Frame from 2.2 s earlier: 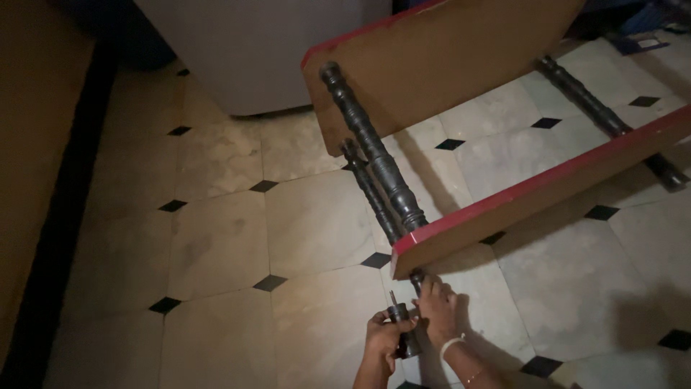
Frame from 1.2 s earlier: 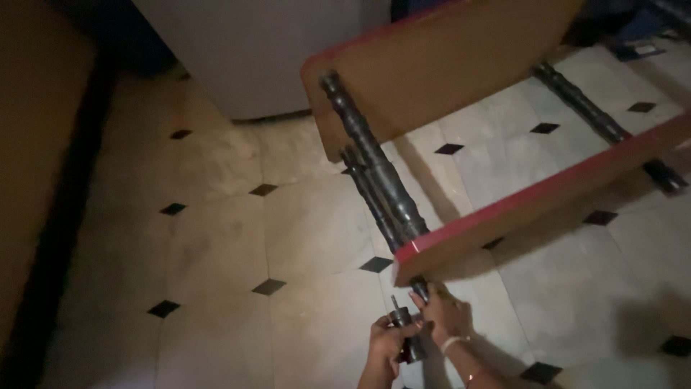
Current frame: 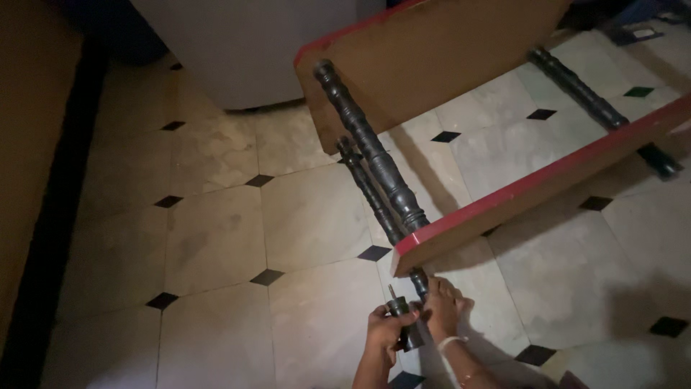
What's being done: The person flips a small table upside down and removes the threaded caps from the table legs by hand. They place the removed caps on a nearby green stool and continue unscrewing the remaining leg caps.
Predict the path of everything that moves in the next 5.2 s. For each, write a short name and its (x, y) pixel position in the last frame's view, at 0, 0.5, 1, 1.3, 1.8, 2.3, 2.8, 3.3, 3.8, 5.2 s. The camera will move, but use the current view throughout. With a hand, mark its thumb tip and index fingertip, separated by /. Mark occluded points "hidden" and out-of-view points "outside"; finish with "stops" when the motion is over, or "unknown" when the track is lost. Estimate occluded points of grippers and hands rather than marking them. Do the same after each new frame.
black threaded leg cap: (405, 323) (401, 328) (441, 319) (499, 307) (503, 304) (501, 300) (494, 302) (492, 301) (487, 299) (477, 303)
left hand: (415, 314)/(401, 308) (408, 320)/(400, 310) (442, 305)/(442, 308) (445, 285)/(414, 287) (432, 287)/(407, 288) (440, 285)/(409, 280) (439, 284)/(416, 275) (444, 288)/(414, 283) (446, 289)/(409, 281) (421, 286)/(407, 289)
right hand: (421, 293)/(432, 275) (419, 296)/(431, 278) (434, 284)/(428, 286) (471, 281)/(477, 283) (488, 271)/(495, 276) (489, 271)/(493, 274) (487, 272)/(489, 275) (487, 274)/(486, 276) (479, 279)/(484, 275) (468, 289)/(475, 284)

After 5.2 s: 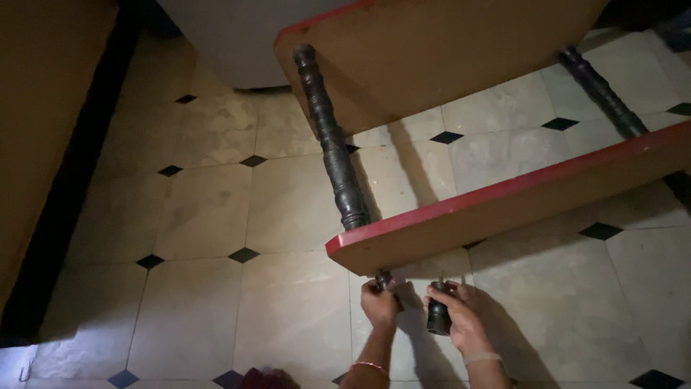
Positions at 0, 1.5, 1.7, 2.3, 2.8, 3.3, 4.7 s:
black threaded leg cap: (439, 308) (450, 306) (435, 307) (421, 312) (416, 306) (333, 308) (346, 294)
left hand: (391, 283)/(379, 284) (407, 302)/(396, 288) (411, 302)/(396, 294) (337, 316)/(344, 278) (361, 314)/(361, 303) (342, 308)/(343, 301) (354, 299)/(362, 273)
right hand: (431, 292)/(441, 288) (437, 293)/(438, 291) (421, 298)/(426, 293) (406, 312)/(411, 300) (400, 308)/(414, 297) (395, 283)/(394, 286) (394, 292)/(398, 285)

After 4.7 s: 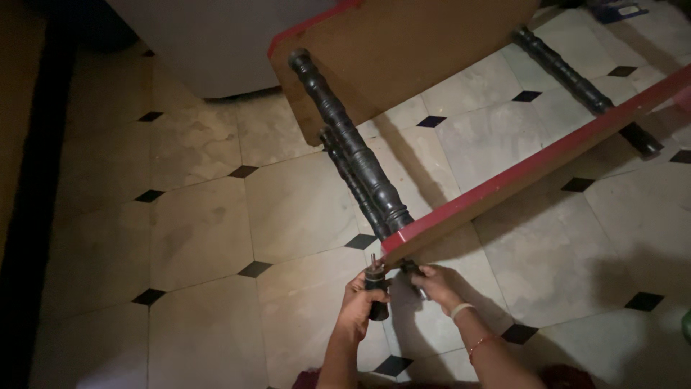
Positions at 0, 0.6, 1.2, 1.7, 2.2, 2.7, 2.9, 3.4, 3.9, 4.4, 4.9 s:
black threaded leg cap: (377, 294) (380, 295) (380, 294) (383, 292) (382, 290) (350, 310) (349, 313) (367, 315) (367, 313) (383, 283) (381, 277)
left hand: (386, 297)/(388, 269) (388, 301)/(391, 268) (389, 300)/(393, 270) (390, 300)/(395, 271) (394, 299)/(393, 268) (363, 300)/(358, 296) (356, 295)/(355, 297) (369, 299)/(370, 299) (371, 298)/(373, 297) (383, 264)/(389, 265) (382, 258)/(381, 259)

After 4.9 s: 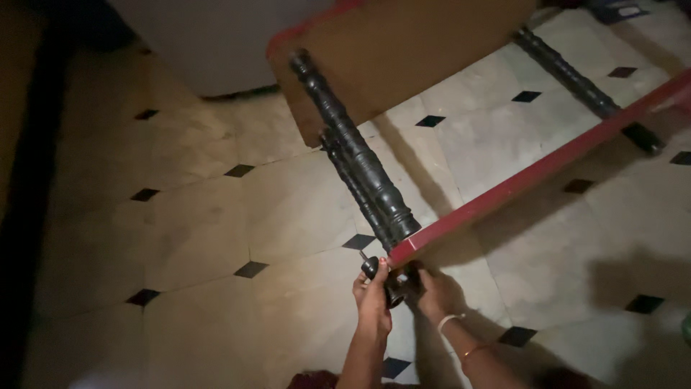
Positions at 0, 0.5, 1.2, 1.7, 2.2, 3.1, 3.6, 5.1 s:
black threaded leg cap: (383, 282) (344, 320) (365, 317) (378, 307) (384, 298) (383, 296) (383, 302) (384, 291)
black threaded leg cap: (412, 282) (422, 288) (420, 285) (429, 296) (425, 298) (428, 297) (428, 300) (417, 292)
left hand: (385, 263)/(383, 264) (354, 300)/(351, 308) (379, 299)/(374, 305) (390, 294)/(388, 289) (397, 286)/(388, 277) (394, 289)/(383, 267) (393, 295)/(388, 270) (392, 281)/(383, 268)
right hand: (411, 289)/(410, 274) (419, 284)/(414, 279) (414, 295)/(423, 280) (420, 292)/(416, 286) (424, 279)/(411, 283) (413, 282)/(407, 278) (423, 285)/(417, 281) (411, 296)/(405, 289)

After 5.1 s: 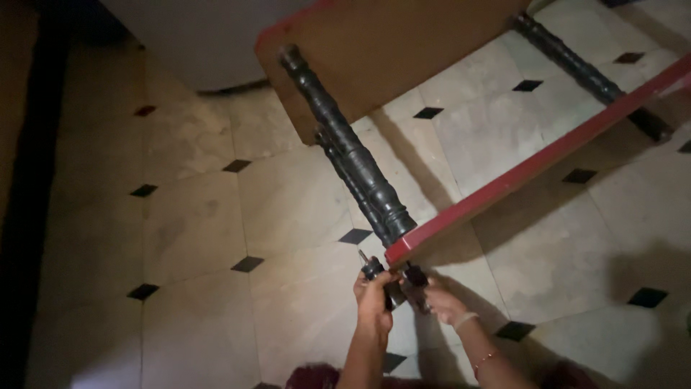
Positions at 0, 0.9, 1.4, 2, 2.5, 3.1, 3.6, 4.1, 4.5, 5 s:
small red-edged table with black legs: (468, 117) (498, 100) stops
black threaded leg cap: (383, 284) (316, 359) (339, 380) (405, 364) outside (595, 318) outside outside outside outside
black threaded leg cap: (418, 283) (433, 291) (437, 282) (489, 293) (528, 321) (624, 288) outside outside outside outside
left hand: (391, 273)/(382, 260) (331, 342)/(320, 346) (358, 363)/(345, 367) (419, 350)/(410, 330) outside/(543, 293) (639, 315)/(589, 261) outside/(664, 272) outside/(680, 277) outside outside
right hand: (412, 288)/(406, 281) (419, 301)/(420, 280) (446, 288)/(442, 285) (474, 304)/(473, 284) (551, 382)/(529, 269) outside/(599, 246) outside outside outside outside

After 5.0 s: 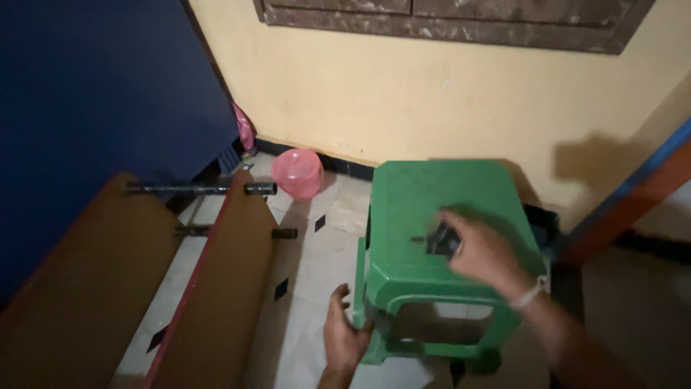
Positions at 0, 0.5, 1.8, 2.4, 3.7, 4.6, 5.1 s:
small red-edged table with black legs: (146, 292) (146, 292) (146, 292) (86, 357) (90, 385) outside outside
black threaded leg cap: (443, 245) (441, 227) (413, 252) (421, 242) (411, 259) (405, 264) (405, 264)
black threaded leg cap: (449, 231) (432, 200) (406, 224) (415, 221) (404, 233) (399, 237) (399, 237)
green plastic stool: (448, 254) (443, 250) (411, 279) stops
left hand: (377, 319)/(345, 283) (414, 287)/(431, 251) (224, 346)/(206, 311) (146, 386)/(146, 371) (346, 363)/(303, 297) (214, 356)/(194, 326) (197, 355)/(200, 334)
right hand: (447, 254)/(439, 213) (437, 255)/(424, 215) (412, 264)/(403, 198) (417, 248)/(424, 200) (402, 280)/(396, 218) (356, 334)/(326, 316) (371, 312)/(343, 292)

